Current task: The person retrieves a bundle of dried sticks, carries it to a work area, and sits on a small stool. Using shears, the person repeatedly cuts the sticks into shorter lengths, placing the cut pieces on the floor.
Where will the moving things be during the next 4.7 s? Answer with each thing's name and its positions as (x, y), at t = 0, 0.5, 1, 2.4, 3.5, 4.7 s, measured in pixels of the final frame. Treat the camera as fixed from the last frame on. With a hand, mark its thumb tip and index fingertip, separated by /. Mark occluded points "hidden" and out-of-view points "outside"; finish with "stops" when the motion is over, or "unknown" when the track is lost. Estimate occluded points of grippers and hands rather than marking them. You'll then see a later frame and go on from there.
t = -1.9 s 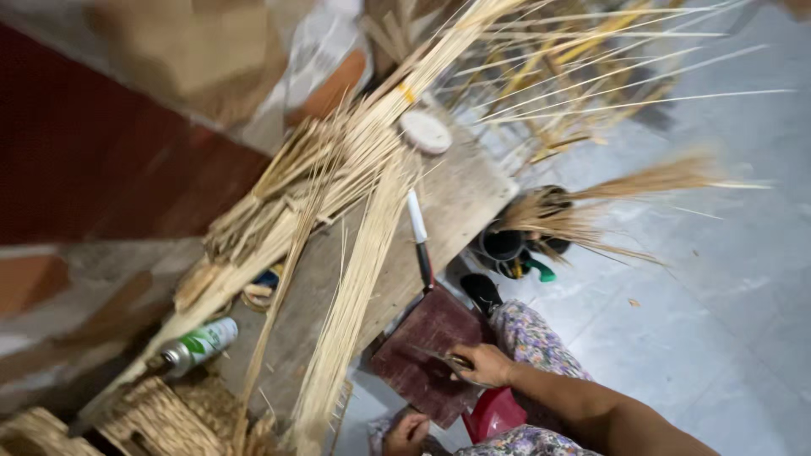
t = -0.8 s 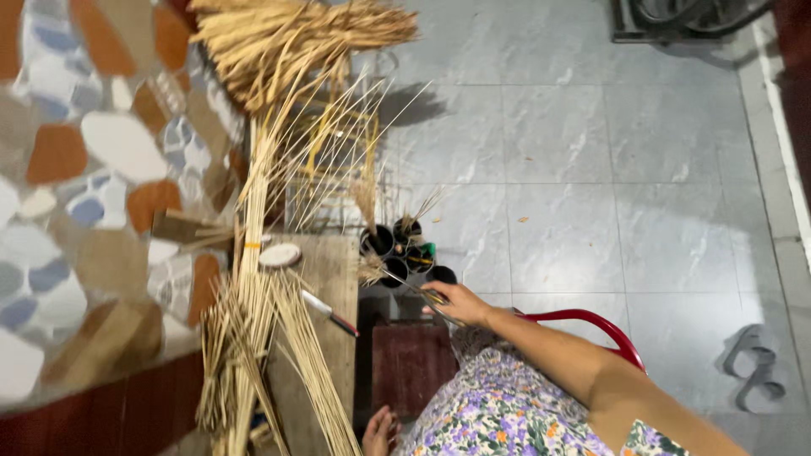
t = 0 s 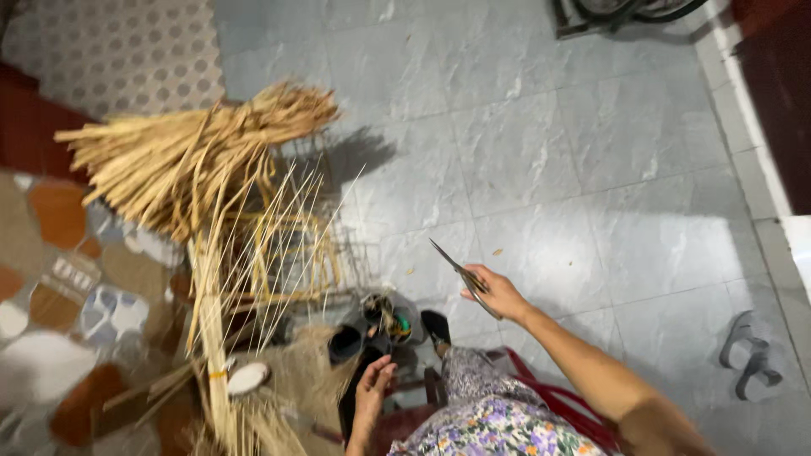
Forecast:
metal shears: (465, 275) (500, 283) (554, 284) (688, 70) outside outside
left hand: (391, 361)/(392, 349) (429, 340)/(428, 319) outside outside outside outside
right hand: (460, 294)/(462, 269) (496, 302)/(500, 277) (544, 301)/(555, 276) (678, 77)/(687, 64) outside outside

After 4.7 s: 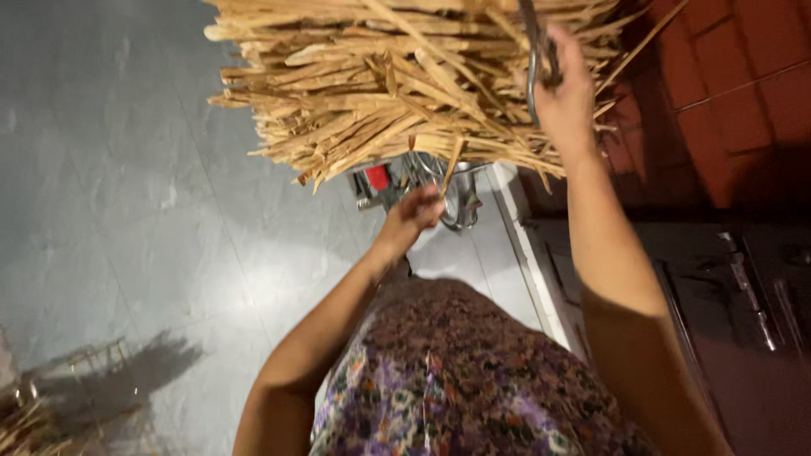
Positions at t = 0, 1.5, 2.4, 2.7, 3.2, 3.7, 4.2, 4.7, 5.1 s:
metal shears: (536, 48) outside (441, 44) (440, 105) (430, 42) (450, 119) (442, 136) (439, 150) (426, 155)
bundle of dried sticks: (418, 101) (400, 139) (408, 145) (406, 166) (393, 147) (403, 160) (385, 171) (387, 186) (374, 190)
left hand: (440, 208)/(437, 190) (456, 102)/(437, 112) (472, 111)/(460, 109) (445, 132)/(446, 131) (437, 113)/(434, 117) (443, 131)/(433, 127) (419, 142)/(406, 140) (420, 162)/(415, 154) (400, 169)/(398, 164)
right hand: (517, 79)/(550, 30) (448, 11)/outside (436, 46)/(428, 22) (441, 111)/(428, 87) (451, 59)/(442, 27) (448, 114)/(441, 97) (441, 138)/(433, 128) (438, 148)/(430, 138) (435, 151)/(417, 141)

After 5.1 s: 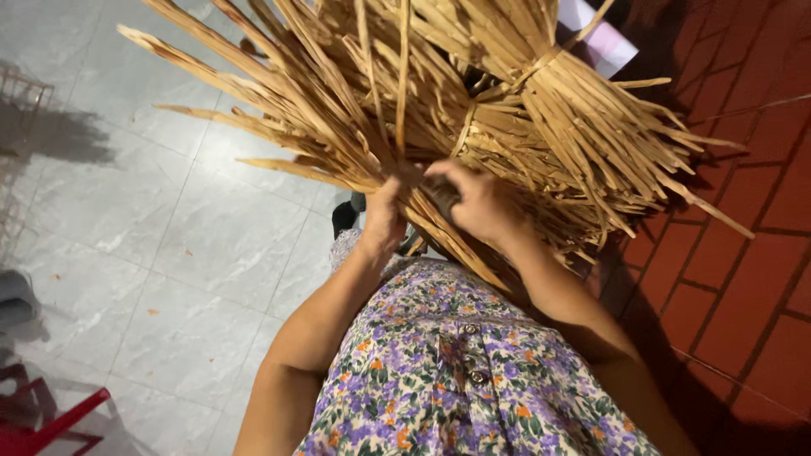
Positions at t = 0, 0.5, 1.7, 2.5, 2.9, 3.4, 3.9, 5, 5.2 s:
metal shears: (433, 185) (507, 118) (590, 38) (558, 51) (595, 25) (571, 73) (617, 36) (402, 31) (377, 15)
bundle of dried sticks: (380, 165) (290, 196) (414, 135) (469, 93) (448, 75) (277, 92) (241, 132) (181, 345) (202, 348)
left hand: (403, 176)/(406, 169) (292, 199)/(293, 186) (403, 145)/(418, 138) (457, 82)/(476, 74) (435, 64)/(455, 52) (271, 89)/(288, 60) (196, 161)/(197, 128) (153, 366)/(123, 361) (184, 349)/(159, 347)
right hand: (444, 189)/(436, 167) (489, 136)/(509, 118) (562, 56)/(572, 20) (537, 64)/(551, 42) (609, 33)/outside (586, 95)/(583, 54) (584, 69)/(604, 42) (396, 60)/(395, 29) (375, 48)/(370, 19)

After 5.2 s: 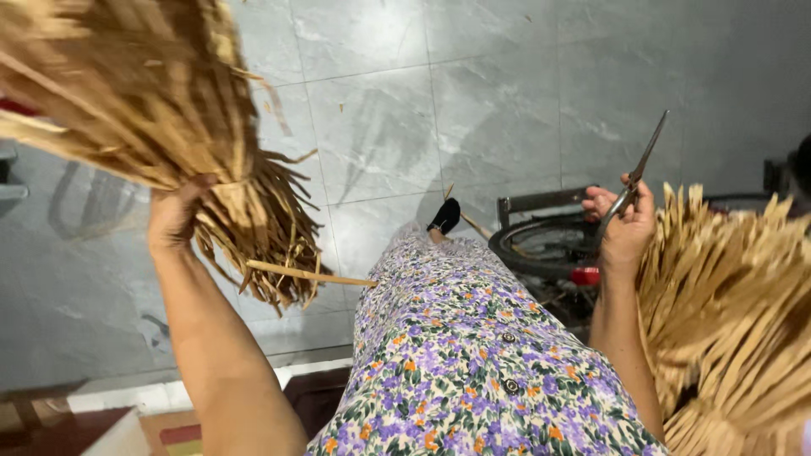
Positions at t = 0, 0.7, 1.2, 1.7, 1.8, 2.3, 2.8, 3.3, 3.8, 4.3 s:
metal shears: (631, 184) (548, 37) outside outside outside outside outside outside outside outside
bundle of dried sticks: (209, 171) (306, 174) (284, 164) (266, 139) (261, 123) (309, 47) stops
left hand: (209, 183)/(193, 155) (301, 167)/(276, 150) (271, 144)/(243, 132) (258, 110)/(212, 101) (257, 96)/(208, 83) (269, 53)/(236, 48) (315, 93)/(311, 98) (371, 3)/(372, 6) outside outside
right hand: (598, 196)/(622, 176) (529, 61)/(542, 32) (499, 22)/outside outside outside outside (454, 13)/outside outside outside outside

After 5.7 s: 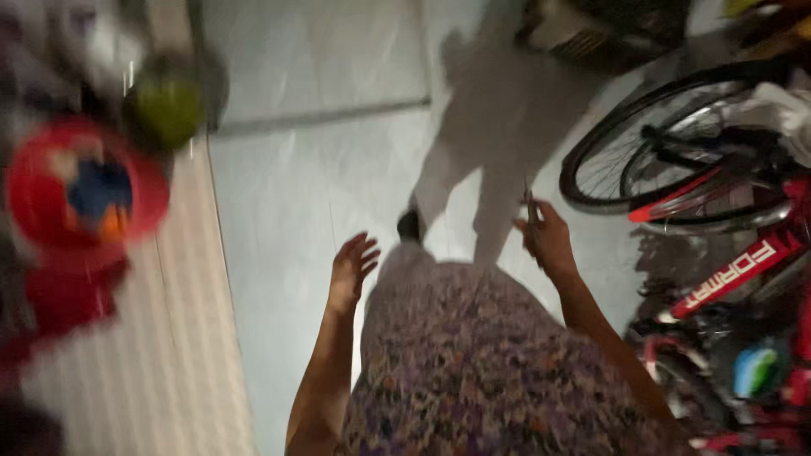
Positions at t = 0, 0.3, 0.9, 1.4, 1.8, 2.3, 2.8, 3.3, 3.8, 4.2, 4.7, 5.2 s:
metal shears: (532, 218) (560, 195) (647, 102) (660, 71) (626, 74) (608, 93) (621, 73) (564, 128) (473, 223) (467, 289) (474, 412) outside
small pale blue plastic stool: hidden hidden outside outside outside outside outside (568, 97) (545, 212) (558, 285) (523, 374) outside
left hand: (361, 235)/(367, 225) (388, 122)/(391, 118) (552, 27)/(550, 38) outside outside outside outside (616, 56)/(614, 45) (575, 177)/(589, 183) (590, 273)/(609, 275) (566, 390)/(582, 396) outside
right hand: (515, 220)/(521, 204) (540, 198)/(550, 190) (629, 101)/(640, 100) (645, 62)/(649, 72) (614, 60)/(620, 79) (596, 78)/(603, 101) (610, 64)/(621, 85) (558, 107)/(558, 136) (481, 203)/(476, 223) (480, 272)/(475, 287) (491, 400)/(480, 409) outside

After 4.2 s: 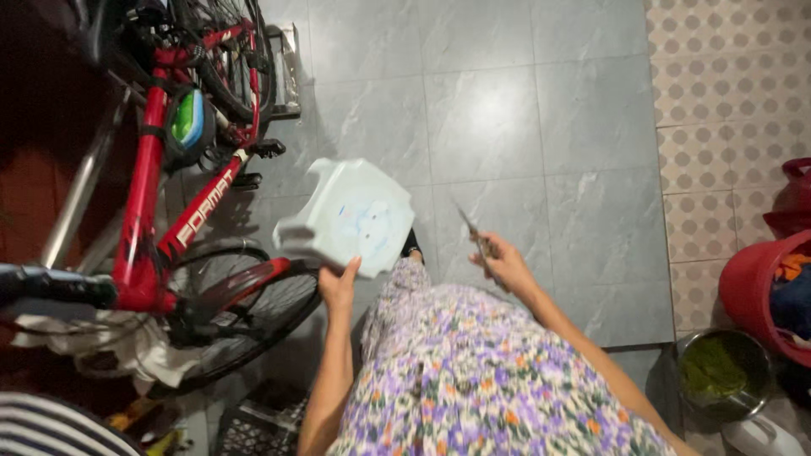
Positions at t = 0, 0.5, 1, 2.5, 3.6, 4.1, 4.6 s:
metal shears: (478, 238) (474, 111) outside outside outside outside outside
small pale blue plastic stool: (355, 218) (387, 125) (388, 26) outside outside outside (394, 19)
left hand: (358, 252)/(334, 246) (378, 131)/(356, 122) outside outside outside outside outside
right hand: (466, 256)/(466, 237) (458, 125)/(464, 111) outside outside outside outside outside

